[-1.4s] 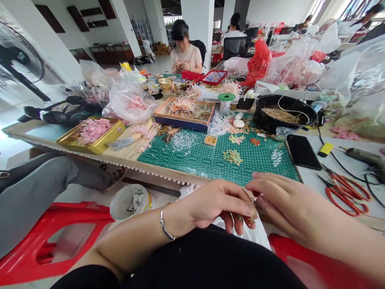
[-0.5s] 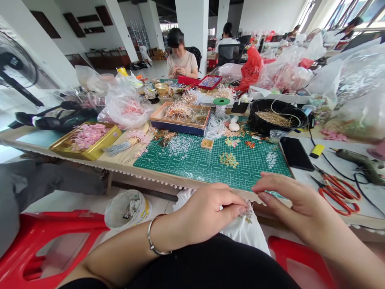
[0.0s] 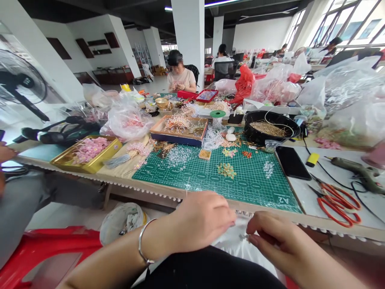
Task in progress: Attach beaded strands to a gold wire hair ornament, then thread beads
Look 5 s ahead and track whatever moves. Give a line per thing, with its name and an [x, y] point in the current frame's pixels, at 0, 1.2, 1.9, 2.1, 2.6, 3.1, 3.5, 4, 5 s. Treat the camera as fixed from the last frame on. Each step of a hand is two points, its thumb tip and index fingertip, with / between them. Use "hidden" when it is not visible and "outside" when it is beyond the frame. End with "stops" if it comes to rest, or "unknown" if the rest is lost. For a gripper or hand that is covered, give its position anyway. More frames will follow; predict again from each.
beaded gold wire hair ornament: [246, 236] hidden hidden hidden hidden [281, 230] [269, 222] [264, 212] [274, 211]
small pile of white beads: [268, 169] [271, 168] hidden hidden hidden [253, 173] stops
left hand: [234, 223]/[233, 223] [272, 173]/[270, 171] [285, 174]/[277, 168] [280, 177]/[275, 172] [266, 172]/[262, 171] [269, 187]/[262, 186] [264, 206]/[255, 199] [263, 211]/[264, 213] [263, 191]/[256, 188]
right hand: [251, 234]/[253, 245] [290, 218]/[288, 229] [262, 222]/[267, 230] [261, 221]/[267, 230] [261, 224]/[267, 233] [291, 223]/[289, 237] [272, 225]/[280, 244] [266, 216]/[261, 214] [277, 210]/[279, 223]

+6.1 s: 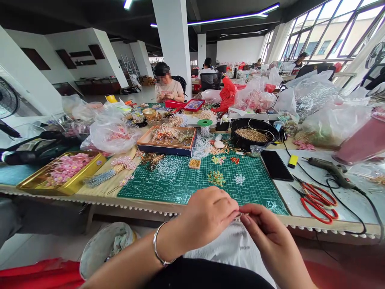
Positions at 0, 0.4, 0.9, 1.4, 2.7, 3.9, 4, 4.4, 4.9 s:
beaded gold wire hair ornament: [239, 217] [240, 216] [241, 215] [242, 213] [238, 210] [248, 222] [246, 226] [245, 221] [245, 223]
left hand: [239, 214]/[239, 213] [207, 175]/[208, 175] [214, 174]/[215, 177] [236, 201]/[229, 198] [221, 187]/[223, 187] [230, 191]/[229, 190] [237, 206]/[235, 204] [244, 219]/[239, 215] [244, 222]/[240, 218]
right hand: [242, 217]/[239, 214] [254, 215]/[250, 223] [245, 214]/[249, 227] [244, 214]/[248, 224] [240, 213]/[240, 219] [250, 217]/[255, 230] [249, 220]/[254, 234] [247, 227]/[254, 242] [248, 229]/[255, 245]

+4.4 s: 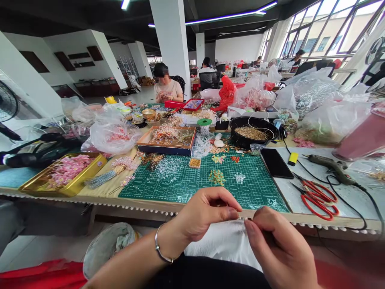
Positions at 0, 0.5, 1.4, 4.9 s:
left hand: [244, 217]/[239, 212] [244, 219]/[241, 215] [243, 219]/[245, 220] [208, 163]/[209, 167]
right hand: [247, 224]/[254, 239] [248, 226]/[256, 241] [251, 230]/[262, 249] unknown

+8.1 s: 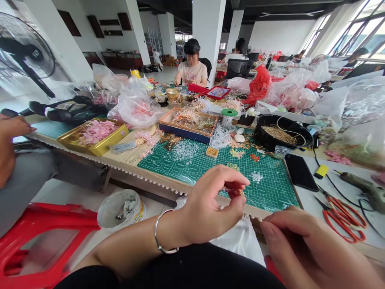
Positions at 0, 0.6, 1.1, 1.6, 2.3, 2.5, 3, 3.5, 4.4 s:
left hand: [243, 201]/[249, 189] [239, 216]/[250, 191] [235, 220]/[258, 199] [243, 209]/[246, 186] [248, 205]/[243, 185] [248, 208]/[243, 190] [252, 209]/[243, 187] [252, 210]/[245, 191] [254, 209]/[246, 193]
right hand: [262, 226]/[265, 228] [259, 227]/[266, 238] [256, 224]/[262, 231] [258, 214]/[253, 214] [263, 220]/[263, 220] [262, 222]/[262, 226] [264, 225]/[266, 229] [270, 226]/[273, 235] [269, 220]/[269, 232]

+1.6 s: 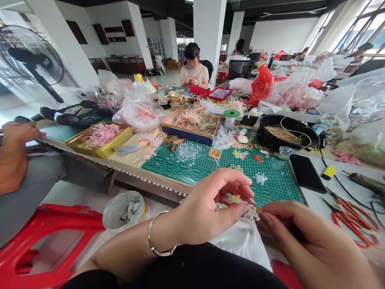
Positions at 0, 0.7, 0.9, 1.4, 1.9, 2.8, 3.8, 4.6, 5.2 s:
beaded gold wire hair ornament: [248, 208] [254, 209] [252, 209] [251, 209] [252, 212] [253, 212] [252, 220] stops
left hand: [247, 210]/[249, 187] [252, 207]/[247, 186] [252, 210]/[246, 192] [256, 210]/[246, 189] [257, 212]/[248, 193] [258, 211]/[250, 194] [253, 215]/[247, 206] [253, 219]/[245, 208] [251, 223]/[243, 209]
right hand: [263, 216]/[258, 216] [268, 222]/[268, 222] [267, 224]/[267, 228] [269, 228]/[271, 231] [276, 228]/[278, 238] [274, 222]/[274, 235] [263, 224]/[264, 229] [264, 223]/[260, 225] [265, 219]/[262, 223]

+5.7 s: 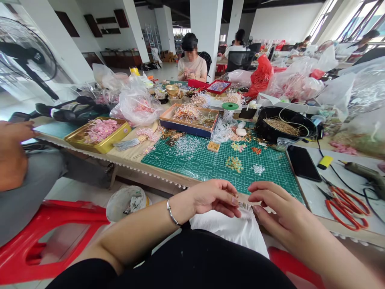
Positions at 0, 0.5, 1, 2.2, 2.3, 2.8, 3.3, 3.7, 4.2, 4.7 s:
beaded gold wire hair ornament: [245, 206] [242, 200] [249, 185] [250, 197] [249, 198] [246, 200] [245, 199] [247, 201] [245, 200] [251, 207]
left hand: [243, 204]/[237, 194] [244, 192]/[235, 186] [237, 181]/[237, 177] [250, 191]/[248, 189] [250, 192]/[249, 190] [249, 192]/[248, 194] [248, 190]/[246, 194] [246, 187]/[244, 191] [247, 191]/[245, 192] [257, 204]/[247, 207]
right hand: [256, 203]/[249, 202] [253, 198]/[252, 203] [261, 200]/[263, 202] [258, 197]/[258, 206] [254, 198]/[254, 206] [248, 197]/[249, 208] [248, 200]/[252, 207] [255, 206]/[256, 209] [251, 207]/[251, 209] [252, 199]/[246, 199]

